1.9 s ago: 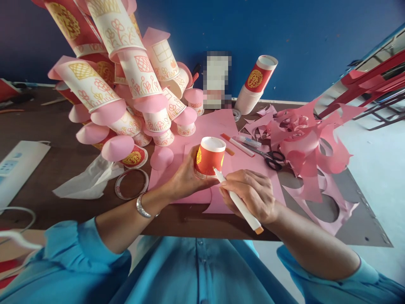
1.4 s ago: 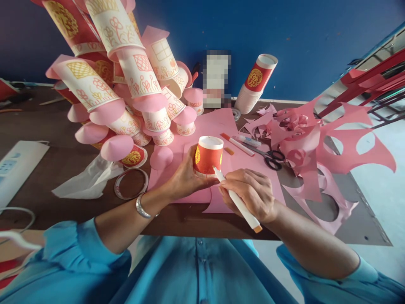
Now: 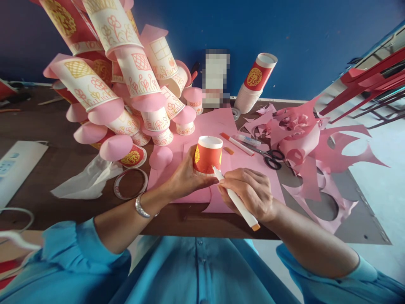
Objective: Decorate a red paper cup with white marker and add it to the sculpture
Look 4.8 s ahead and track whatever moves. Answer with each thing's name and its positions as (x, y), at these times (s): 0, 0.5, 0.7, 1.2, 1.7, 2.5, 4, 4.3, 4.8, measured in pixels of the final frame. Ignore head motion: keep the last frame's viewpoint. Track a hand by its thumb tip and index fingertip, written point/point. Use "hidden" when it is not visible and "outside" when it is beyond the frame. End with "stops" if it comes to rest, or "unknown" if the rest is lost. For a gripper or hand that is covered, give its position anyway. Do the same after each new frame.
left hand: (228, 178)/(219, 155) (229, 179)/(219, 154) (228, 180)/(217, 153) (229, 179)/(220, 153) (228, 179)/(219, 156) (227, 180)/(217, 152) (229, 180)/(219, 154) (228, 178)/(215, 156) (226, 178)/(212, 151)

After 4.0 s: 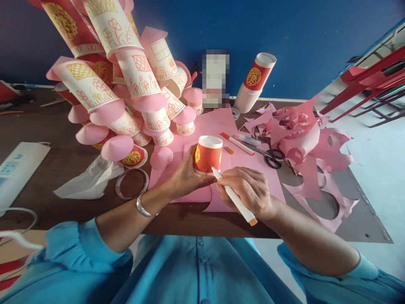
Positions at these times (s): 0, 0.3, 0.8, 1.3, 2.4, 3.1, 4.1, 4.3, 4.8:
red paper cup with gold emblem: (208, 155) (208, 156) (208, 155) (206, 154) (210, 157) (215, 161) (207, 155) stops
white marker with orange end: (234, 197) (237, 197) (235, 197) (245, 190) (238, 157) (241, 152) (242, 200) (238, 196) (237, 196)
left hand: (229, 179)/(219, 154) (228, 178)/(215, 155) (226, 178)/(212, 151) (224, 177)/(212, 153) (216, 180)/(206, 145) (223, 187)/(219, 151) (221, 177)/(207, 151) (222, 177)/(209, 147) (226, 180)/(217, 148)
right hand: (220, 183)/(218, 186) (223, 182)/(222, 186) (221, 183)/(219, 185) (228, 181)/(225, 177) (211, 178)/(224, 144) (211, 174)/(231, 138) (223, 184)/(221, 185) stops

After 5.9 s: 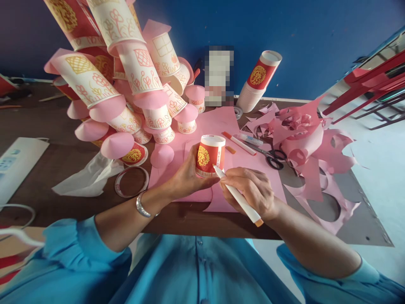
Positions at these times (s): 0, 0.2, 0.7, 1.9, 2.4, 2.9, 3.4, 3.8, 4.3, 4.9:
white marker with orange end: (238, 196) (238, 195) (239, 195) (238, 196) (236, 196) (236, 197) (236, 196) (252, 192) (246, 204) (239, 195)
left hand: (230, 182)/(220, 148) (228, 182)/(215, 148) (228, 181)/(216, 147) (229, 181)/(216, 147) (226, 182)/(212, 150) (226, 181)/(211, 147) (225, 178)/(209, 148) (221, 174)/(215, 152) (223, 174)/(215, 151) (225, 176)/(210, 149)
right hand: (224, 183)/(221, 184) (224, 183)/(221, 182) (225, 182)/(222, 181) (224, 184)/(220, 183) (222, 184)/(219, 183) (222, 184)/(219, 184) (223, 184)/(220, 184) (236, 181)/(229, 178) (228, 187)/(219, 179) (224, 183)/(221, 182)

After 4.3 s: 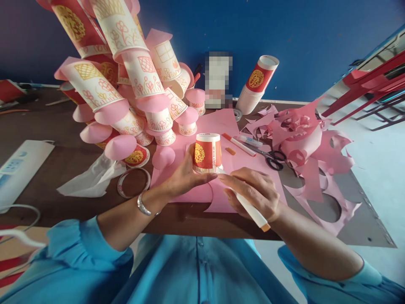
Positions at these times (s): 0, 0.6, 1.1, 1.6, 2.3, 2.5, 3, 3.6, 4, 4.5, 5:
white marker with orange end: (245, 203) (239, 195) (246, 181) (242, 187) (243, 193) (243, 193) (240, 193) (240, 190) (240, 191) (240, 192) (242, 195)
right hand: (228, 187)/(219, 179) (224, 183)/(221, 182) (234, 177)/(227, 168) (230, 184)/(223, 169) (228, 181)/(228, 183) (229, 180)/(229, 183) (227, 182)/(227, 182) (228, 180)/(226, 180) (228, 179)/(226, 180) (227, 180)/(226, 181) (228, 183)/(227, 184)

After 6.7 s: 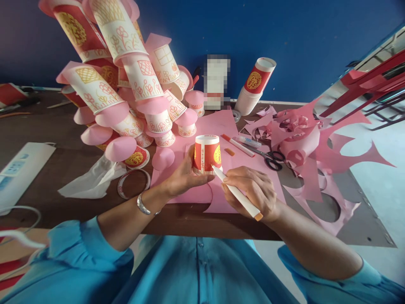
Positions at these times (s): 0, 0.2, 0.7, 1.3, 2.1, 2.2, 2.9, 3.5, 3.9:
white marker with orange end: (237, 193) (237, 193) (237, 193) (242, 196) (235, 171) (234, 174) stops
left hand: (216, 175)/(207, 152) (216, 176)/(207, 151) (216, 176)/(207, 151) (215, 175)/(206, 151) (211, 170)/(212, 151) (212, 171)/(213, 151) (201, 162)/(204, 156) (216, 170)/(206, 150) (215, 162)/(199, 147)
right hand: (226, 183)/(223, 183) (226, 183)/(223, 184) (225, 182)/(224, 184) (227, 183)/(228, 184) (225, 174)/(219, 164) (225, 175)/(217, 166) (225, 177)/(218, 170) (227, 174)/(220, 167) (227, 175)/(220, 165)

